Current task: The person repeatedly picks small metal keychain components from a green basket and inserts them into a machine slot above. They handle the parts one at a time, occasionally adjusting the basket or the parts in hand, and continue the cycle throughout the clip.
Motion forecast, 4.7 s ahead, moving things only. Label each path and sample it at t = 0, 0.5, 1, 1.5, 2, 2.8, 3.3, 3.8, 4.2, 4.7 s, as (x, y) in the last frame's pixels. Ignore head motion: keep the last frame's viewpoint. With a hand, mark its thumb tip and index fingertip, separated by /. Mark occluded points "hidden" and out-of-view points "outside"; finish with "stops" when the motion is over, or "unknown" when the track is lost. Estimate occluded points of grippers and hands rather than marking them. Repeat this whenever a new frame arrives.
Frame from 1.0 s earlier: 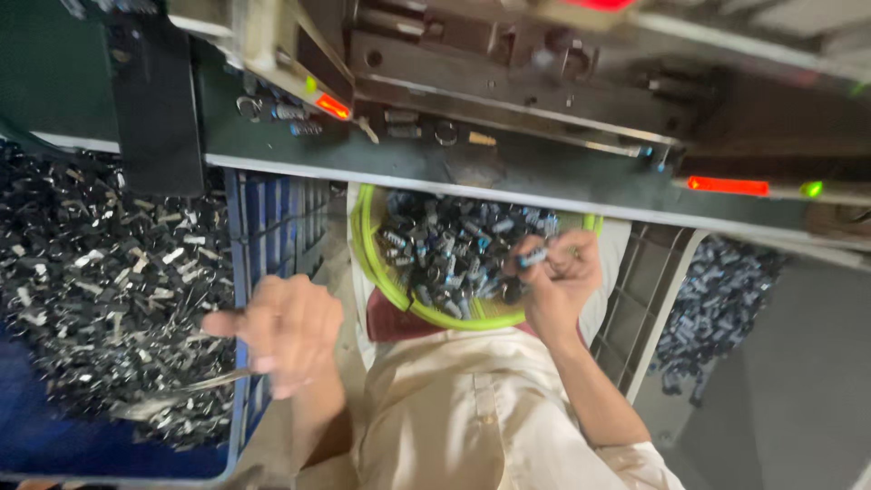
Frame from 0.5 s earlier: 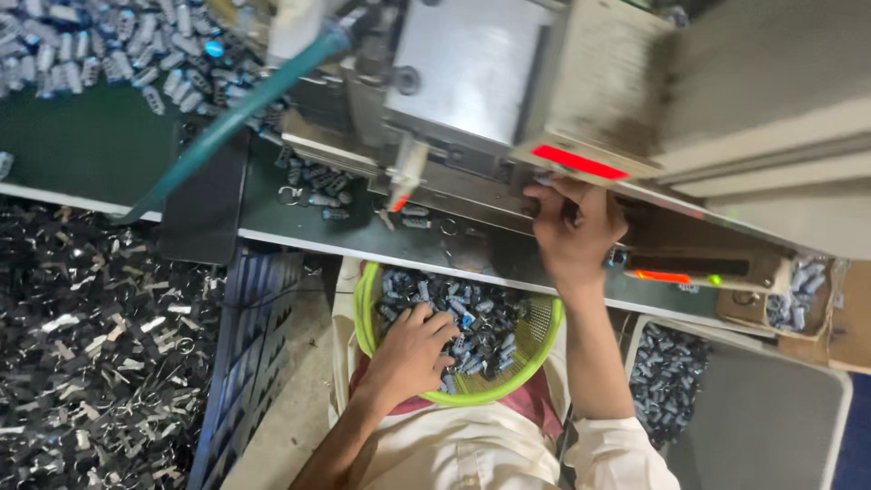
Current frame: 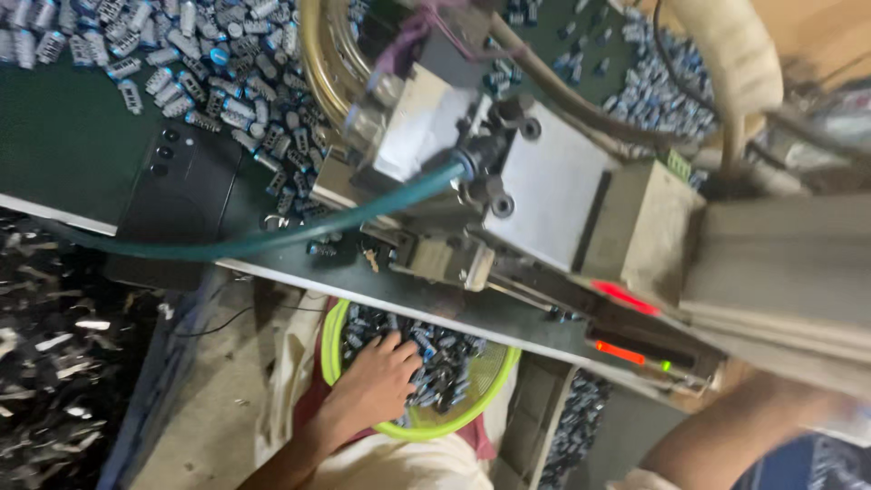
small blue-grey lock body: hidden hidden hidden hidden hidden (473, 392) (454, 369) (487, 244) hidden hidden
black strap with metal clip: hidden hidden hidden hidden hidden (447, 415) (440, 458) hidden hidden hidden
left hand: (412, 392)/(410, 373) (410, 370)/(421, 347) (391, 377)/(404, 341) (380, 363)/(384, 336) (371, 353)/(380, 338) (453, 414)/(460, 401) (430, 432)/(452, 417) (337, 456)/(347, 445) (430, 353)/(443, 341) (422, 358)/(428, 356)

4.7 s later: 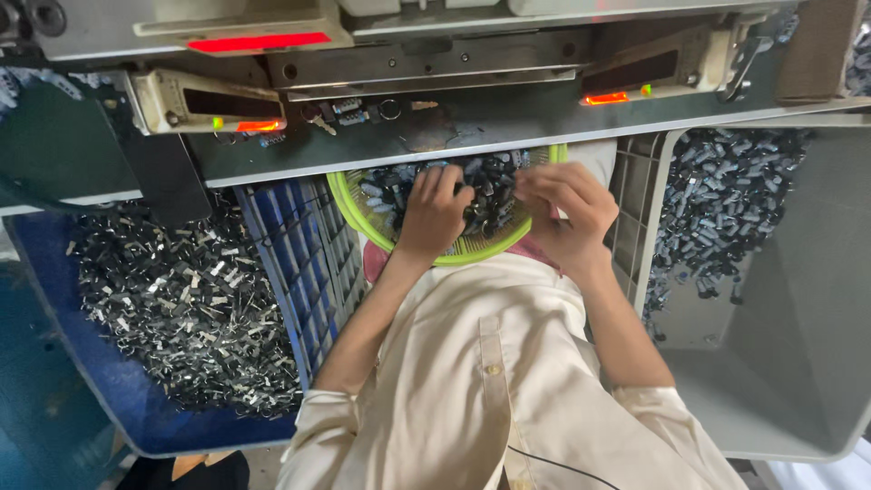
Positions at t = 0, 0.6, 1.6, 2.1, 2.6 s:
small blue-grey lock body: hidden (465, 205) (472, 214) (488, 94) hidden
black strap with metal clip: hidden (428, 218) (428, 225) (412, 211) (407, 204)
left hand: (466, 195)/(472, 190) (424, 223)/(428, 211) (439, 216)/(435, 205) (432, 196)/(423, 176) (433, 187)/(428, 166)
right hand: (526, 183)/(522, 181) (466, 218)/(462, 184) (438, 207)/(461, 187) (491, 87)/(518, 67) (469, 20)/(462, 14)

